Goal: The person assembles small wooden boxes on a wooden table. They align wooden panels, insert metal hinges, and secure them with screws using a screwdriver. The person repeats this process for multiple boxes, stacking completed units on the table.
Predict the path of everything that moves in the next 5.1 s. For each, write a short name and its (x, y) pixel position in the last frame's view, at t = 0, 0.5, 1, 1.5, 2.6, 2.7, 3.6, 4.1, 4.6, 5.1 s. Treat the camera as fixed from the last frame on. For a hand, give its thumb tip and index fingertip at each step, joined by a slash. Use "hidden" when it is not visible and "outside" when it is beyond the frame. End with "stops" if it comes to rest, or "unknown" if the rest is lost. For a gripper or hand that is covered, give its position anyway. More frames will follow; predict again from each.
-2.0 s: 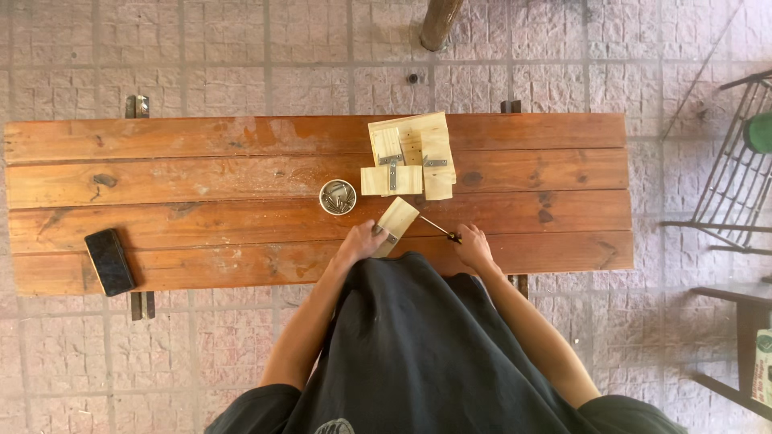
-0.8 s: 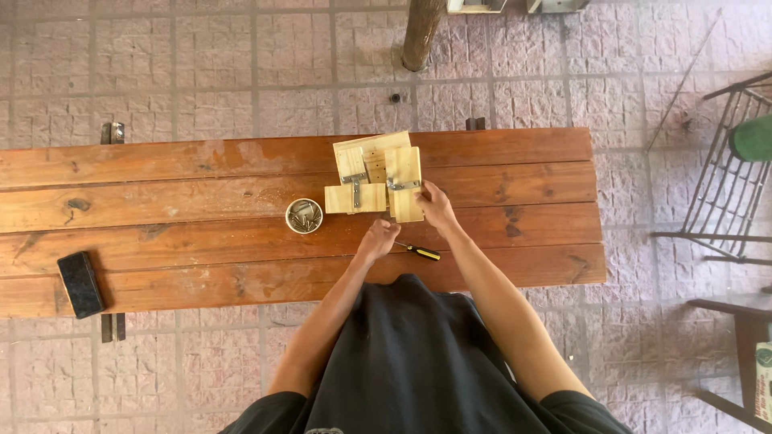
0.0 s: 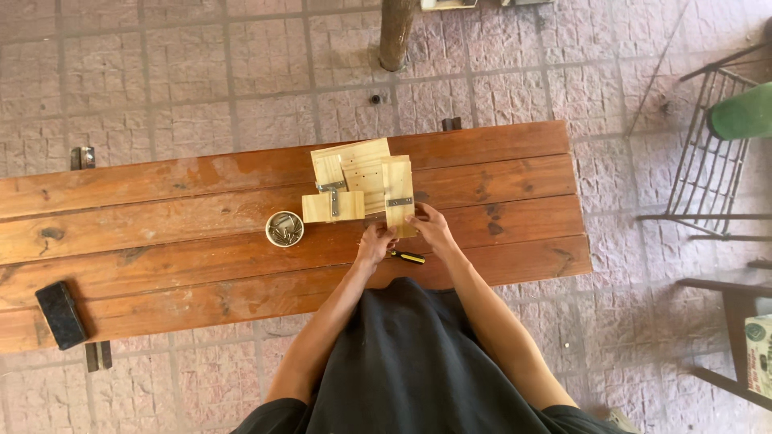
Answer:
small wooden panel with metal bracket: (399, 199) (428, 200) stops
small wooden panel with metal bracket: (390, 189) (420, 192) stops
small wooden panel with metal bracket: (333, 206) (333, 206) (333, 206) (330, 204) (278, 197) (279, 198) (376, 239) (376, 230) (371, 221) (351, 209)
small wooden panel with metal bracket: (328, 176) (328, 176) (328, 176) (328, 176) (270, 172) (271, 172) (271, 179) stops
square wooden board with holes: (359, 176) (359, 176) (359, 176) (359, 176) (359, 176) (359, 176) (349, 177) (333, 193) (339, 196) (354, 200)
left hand: (397, 226)/(389, 225) (421, 231)/(413, 231) (312, 211)/(312, 213) (314, 201)/(300, 193) (261, 199)/(250, 190) (262, 200)/(251, 191) (322, 225)/(322, 205) (359, 252)/(358, 232) (347, 246)/(340, 222) (359, 213)/(347, 214)
right hand: (405, 218)/(411, 202) (430, 221)/(440, 209) (390, 217)/(393, 212) (353, 193)/(354, 184) (290, 197)/(292, 181) (292, 198)/(293, 183) (392, 228)/(390, 223) (391, 220)/(389, 215) (383, 215)/(383, 208) (361, 225)/(372, 214)

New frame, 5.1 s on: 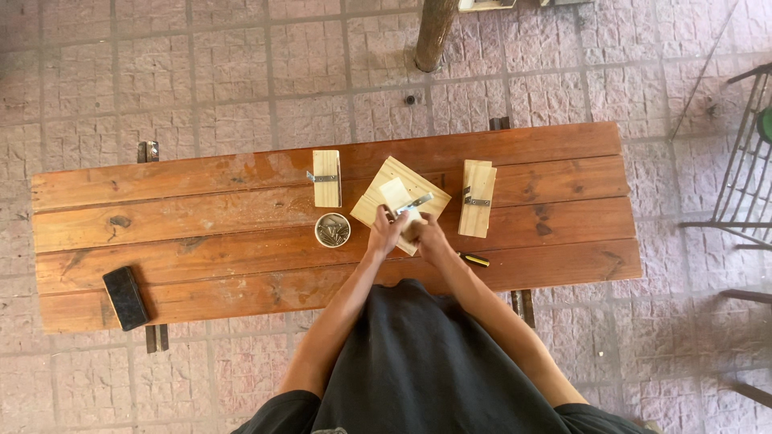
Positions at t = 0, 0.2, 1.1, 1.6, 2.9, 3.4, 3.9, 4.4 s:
small wooden panel with metal bracket: (403, 209) (391, 206) (402, 182) stops
square wooden board with holes: (404, 199) (404, 199) (399, 218) stops
left hand: (412, 213)/(397, 213) (391, 214)/(393, 211) (397, 188)/(402, 178) (397, 194)/(403, 185) (395, 195)/(398, 185) (392, 197)/(396, 178) (320, 234)/(320, 224) (323, 238)/(325, 231)
right hand: (412, 224)/(421, 214) (400, 230)/(401, 219) (419, 249)/(405, 202) (420, 248)/(399, 208) (421, 247)/(400, 214) (420, 247)/(399, 214) (405, 244)/(395, 216) (356, 247)/(356, 235)

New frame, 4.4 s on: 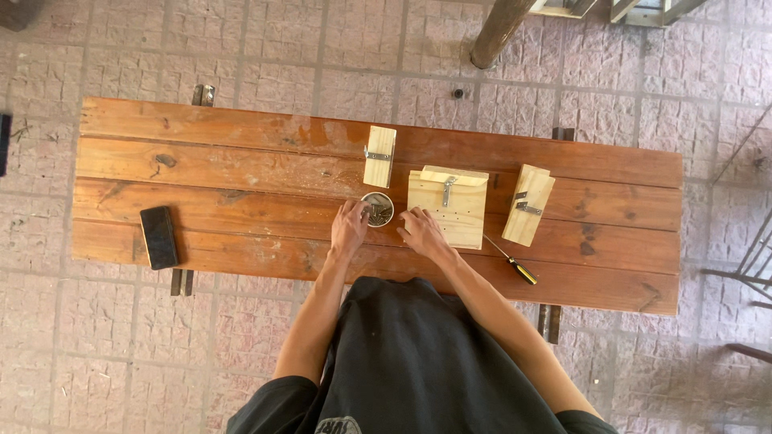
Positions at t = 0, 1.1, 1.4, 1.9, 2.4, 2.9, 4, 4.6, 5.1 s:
black and yellow screwdriver: (511, 260) (511, 260) (511, 260) (507, 252) (519, 246) (506, 213) (507, 210) (525, 202) (523, 185)
small metal screw: hidden (348, 208) (391, 210) (443, 210) (448, 196) (448, 194) (447, 198) stops
left hand: (367, 215)/(370, 208) (353, 211)/(351, 209) (397, 215)/(395, 211) (441, 214)/(442, 207) (445, 201)/(449, 197) (446, 199)/(449, 195) (441, 201)/(445, 198) (442, 203)/(446, 201) (447, 207)/(450, 205)
right hand: (398, 230)/(399, 218) (434, 239)/(432, 234) (445, 235)/(443, 232) (517, 258)/(517, 254) (519, 251)/(526, 253) (511, 224)/(513, 212) (507, 218)/(512, 207) (527, 205)/(537, 196) (530, 194)/(537, 180)

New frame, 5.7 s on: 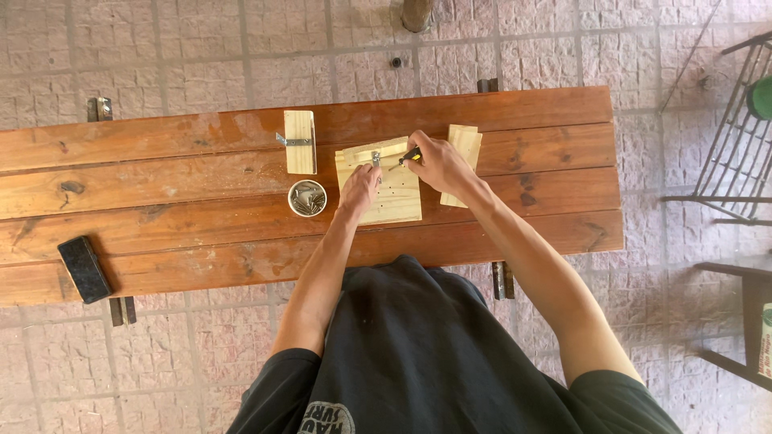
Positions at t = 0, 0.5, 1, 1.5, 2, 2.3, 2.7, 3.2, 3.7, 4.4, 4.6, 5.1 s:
black and yellow screwdriver: (407, 158) (400, 163) (399, 165) (395, 165) (390, 168) (390, 167) (389, 170) (388, 170) (381, 171) (379, 163) (381, 165) (385, 169)
left hand: (376, 182)/(378, 182) (379, 184)/(381, 183) (375, 182)/(378, 172) (374, 183)/(379, 180) (378, 181)/(385, 171) (378, 183)/(383, 171) (378, 185)/(372, 174) (378, 182)/(375, 170) (377, 184)/(376, 170) (383, 160)/(381, 148) (388, 165)/(382, 155) (378, 163)/(391, 160)
right hand: (410, 167)/(411, 151) (406, 171)/(407, 156) (405, 174)/(405, 160) (401, 173)/(402, 159) (395, 175)/(395, 161) (397, 175)/(397, 160) (396, 178)/(396, 164) (395, 178)/(395, 164) (386, 180)/(388, 168) (381, 180)/(388, 165) (381, 178)/(389, 165) (380, 178)/(385, 171)

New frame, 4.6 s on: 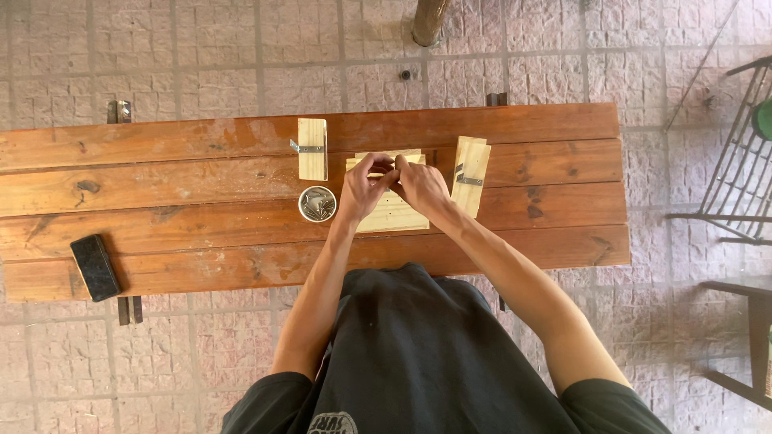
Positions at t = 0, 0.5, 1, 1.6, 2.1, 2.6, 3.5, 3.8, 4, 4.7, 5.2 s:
black and yellow screwdriver: (392, 172) (395, 176) (392, 177) (392, 177) (392, 176) (389, 172) (384, 169) (376, 180) (373, 178) (389, 170) (403, 163)
left hand: (399, 172)/(393, 162) (390, 170)/(402, 167) (393, 172)/(399, 168) (396, 176)/(390, 167) (402, 182)/(397, 170) (399, 177)/(391, 164) (396, 171)/(386, 172) (374, 179)/(360, 190) (371, 174)/(363, 189) (371, 189)/(366, 193) (408, 176)/(402, 153)
right hand: (391, 185)/(399, 172) (389, 185)/(394, 179) (387, 186)/(394, 180) (382, 188)/(389, 180) (390, 188)/(395, 176) (387, 183)/(388, 172) (387, 175)/(394, 185) (405, 217)/(413, 201) (404, 225)/(414, 202) (408, 226)/(415, 204) (402, 183)/(398, 163)

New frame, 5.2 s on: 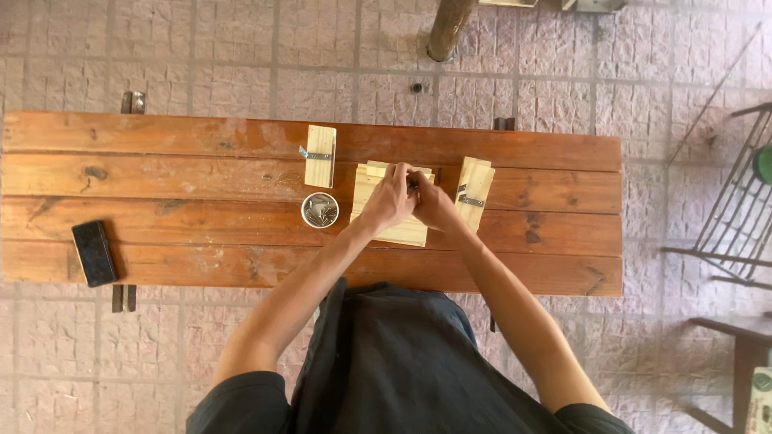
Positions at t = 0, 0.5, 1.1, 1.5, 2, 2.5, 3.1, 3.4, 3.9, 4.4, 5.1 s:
black and yellow screwdriver: (411, 183) (392, 204) (399, 215) (390, 208) (397, 209) (388, 209) (399, 212) (389, 209) stops
left hand: (415, 197)/(411, 175) (367, 234)/(362, 196) (374, 238)/(366, 201) (378, 245)/(365, 210) (380, 244)/(365, 210) (383, 247)/(369, 211) (378, 244)/(378, 197) stops
right hand: (409, 203)/(406, 183) (405, 213)/(407, 217) (401, 221)/(405, 235) (403, 211)/(408, 218) (392, 214)/(408, 225) (397, 224)/(402, 229) (402, 222)/(412, 221) (402, 219)/(405, 224) (397, 212)/(398, 223) (404, 214)/(408, 212) (408, 212)/(410, 222)

